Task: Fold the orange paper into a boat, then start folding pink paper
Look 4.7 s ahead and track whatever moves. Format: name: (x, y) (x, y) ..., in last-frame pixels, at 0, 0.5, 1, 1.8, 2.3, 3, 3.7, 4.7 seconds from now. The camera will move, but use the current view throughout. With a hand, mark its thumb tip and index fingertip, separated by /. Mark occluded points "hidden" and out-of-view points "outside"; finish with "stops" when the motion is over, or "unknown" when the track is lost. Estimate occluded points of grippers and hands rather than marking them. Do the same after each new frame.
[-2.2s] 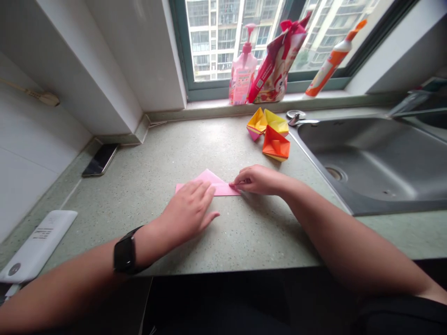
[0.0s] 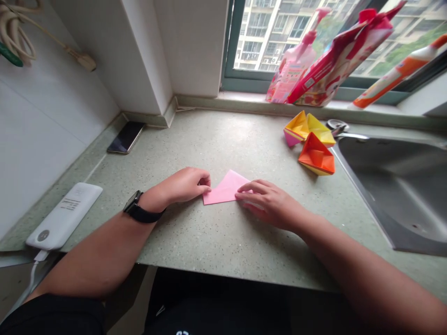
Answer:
left hand: (210, 190)/(206, 194) (207, 196)/(207, 197) (207, 198)/(207, 199) (208, 198)/(203, 203) (207, 203)/(203, 208) (204, 202)/(198, 209) (204, 205)/(200, 210) (205, 210)/(199, 204)
right hand: (245, 203)/(234, 201) (244, 205)/(233, 200) (241, 199)/(233, 200) (243, 203)/(239, 205) (242, 204)/(241, 206) (243, 204)/(239, 206) (241, 209)/(220, 206) (238, 214)/(215, 211)

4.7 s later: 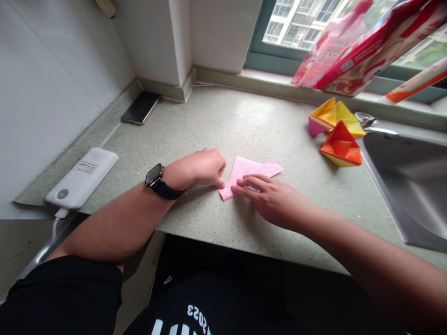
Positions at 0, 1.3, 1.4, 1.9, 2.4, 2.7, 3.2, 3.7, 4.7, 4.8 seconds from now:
left hand: (222, 188)/(216, 183) (228, 186)/(232, 190) (229, 187)/(232, 193) (223, 203)/(230, 202) (229, 208)/(236, 196) (235, 207)/(240, 194) (241, 207)/(242, 184) (237, 212)/(237, 185) (233, 217)/(232, 198) (232, 216)/(231, 199)
right hand: (255, 196)/(231, 191) (262, 207)/(232, 207) (264, 204)/(234, 202) (257, 194)/(243, 189) (265, 184)/(257, 185) (267, 183)/(258, 184) (267, 186)/(257, 185) (255, 196)/(243, 186) (276, 183)/(267, 183) (279, 182)/(269, 180)

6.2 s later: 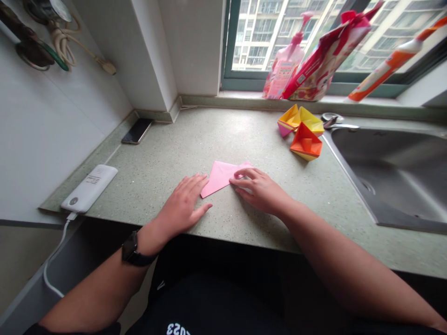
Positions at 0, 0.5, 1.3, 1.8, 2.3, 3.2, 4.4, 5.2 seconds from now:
pink folded paper: (224, 175) (225, 174) (223, 176) (225, 173) (226, 173) (230, 160) (214, 165) (215, 168)
left hand: (210, 203)/(211, 182) (241, 211)/(224, 186) (215, 220)/(210, 211) (221, 194)/(221, 187) (215, 182)/(219, 184) (220, 168)/(220, 165) (224, 195)/(227, 173) (227, 183)/(228, 183)
right hand: (236, 188)/(227, 186) (237, 189)/(228, 185) (237, 190)/(228, 185) (238, 185)/(228, 182) (239, 185)/(233, 176) (250, 165)/(246, 167) (253, 165)/(247, 161) (239, 179)/(238, 180)

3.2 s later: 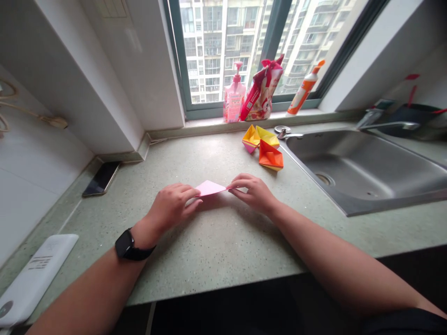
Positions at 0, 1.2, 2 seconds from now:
pink folded paper: (209, 189) (194, 198) (196, 200)
left hand: (201, 200)/(200, 196) (212, 229)/(210, 204) (211, 214)/(212, 213)
right hand: (229, 189)/(226, 192) (232, 188)/(225, 186) (223, 205)/(222, 207)

